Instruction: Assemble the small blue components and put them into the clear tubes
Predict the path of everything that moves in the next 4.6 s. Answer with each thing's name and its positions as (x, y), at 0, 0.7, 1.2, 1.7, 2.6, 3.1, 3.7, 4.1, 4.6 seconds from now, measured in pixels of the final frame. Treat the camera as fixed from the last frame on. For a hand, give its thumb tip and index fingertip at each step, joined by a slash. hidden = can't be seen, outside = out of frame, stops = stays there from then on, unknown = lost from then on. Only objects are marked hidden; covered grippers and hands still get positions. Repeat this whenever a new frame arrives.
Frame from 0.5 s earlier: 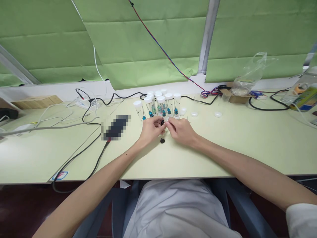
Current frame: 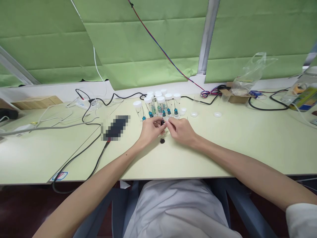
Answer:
left hand: (166, 125)/(165, 125) (165, 124)/(163, 124) (166, 125)/(162, 126) (164, 124)/(162, 124) (163, 121)/(162, 118) (164, 122)/(164, 118) (169, 120)/(164, 121) (168, 121)/(166, 121) (167, 123)/(168, 121)
right hand: (167, 123)/(170, 129) (168, 121)/(170, 126) (169, 122)/(170, 127) (168, 123)/(171, 129) (172, 123)/(174, 129) (178, 121)/(178, 124) (177, 121)/(177, 123) (170, 126)/(173, 125) (173, 126)/(174, 126)

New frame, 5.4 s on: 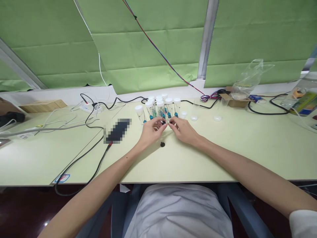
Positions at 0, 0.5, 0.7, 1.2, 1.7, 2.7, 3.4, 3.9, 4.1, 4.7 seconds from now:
left hand: (169, 124)/(166, 123) (167, 120)/(163, 122) (167, 119)/(162, 121) stops

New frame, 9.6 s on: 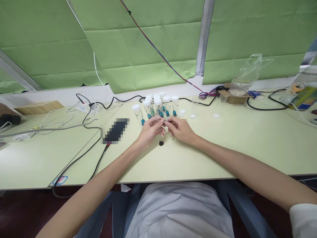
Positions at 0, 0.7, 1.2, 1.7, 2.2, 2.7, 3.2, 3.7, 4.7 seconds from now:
right hand: (165, 123)/(167, 127) (165, 125)/(166, 130) (164, 125)/(167, 127) (165, 125)/(167, 128) (165, 126)/(166, 129) (165, 127)/(167, 129) (165, 125)/(168, 126) (166, 118)/(167, 127) (166, 114)/(164, 127)

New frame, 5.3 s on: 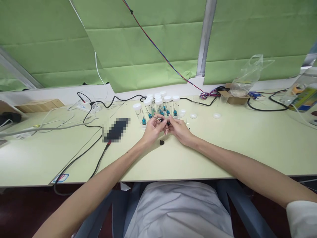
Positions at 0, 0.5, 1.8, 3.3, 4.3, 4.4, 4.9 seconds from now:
small black component: (168, 124) (164, 120) (166, 121) (165, 122) (164, 121) stops
right hand: (167, 114)/(165, 124) (163, 123)/(164, 120) (167, 115)/(167, 128) (165, 116)/(166, 127) (163, 121)/(166, 125) (164, 119)/(167, 128) (162, 121)/(166, 125)

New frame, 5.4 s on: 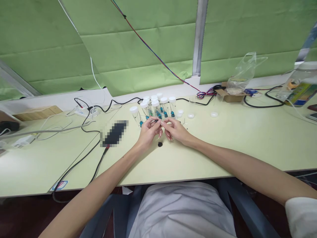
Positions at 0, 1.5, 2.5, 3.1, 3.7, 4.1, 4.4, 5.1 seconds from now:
right hand: (159, 122)/(163, 126) (161, 122)/(162, 133) (162, 119)/(164, 127) (163, 119)/(164, 129) (163, 119)/(165, 129) (160, 122)/(163, 128) (162, 120)/(164, 131) (161, 121)/(163, 133)

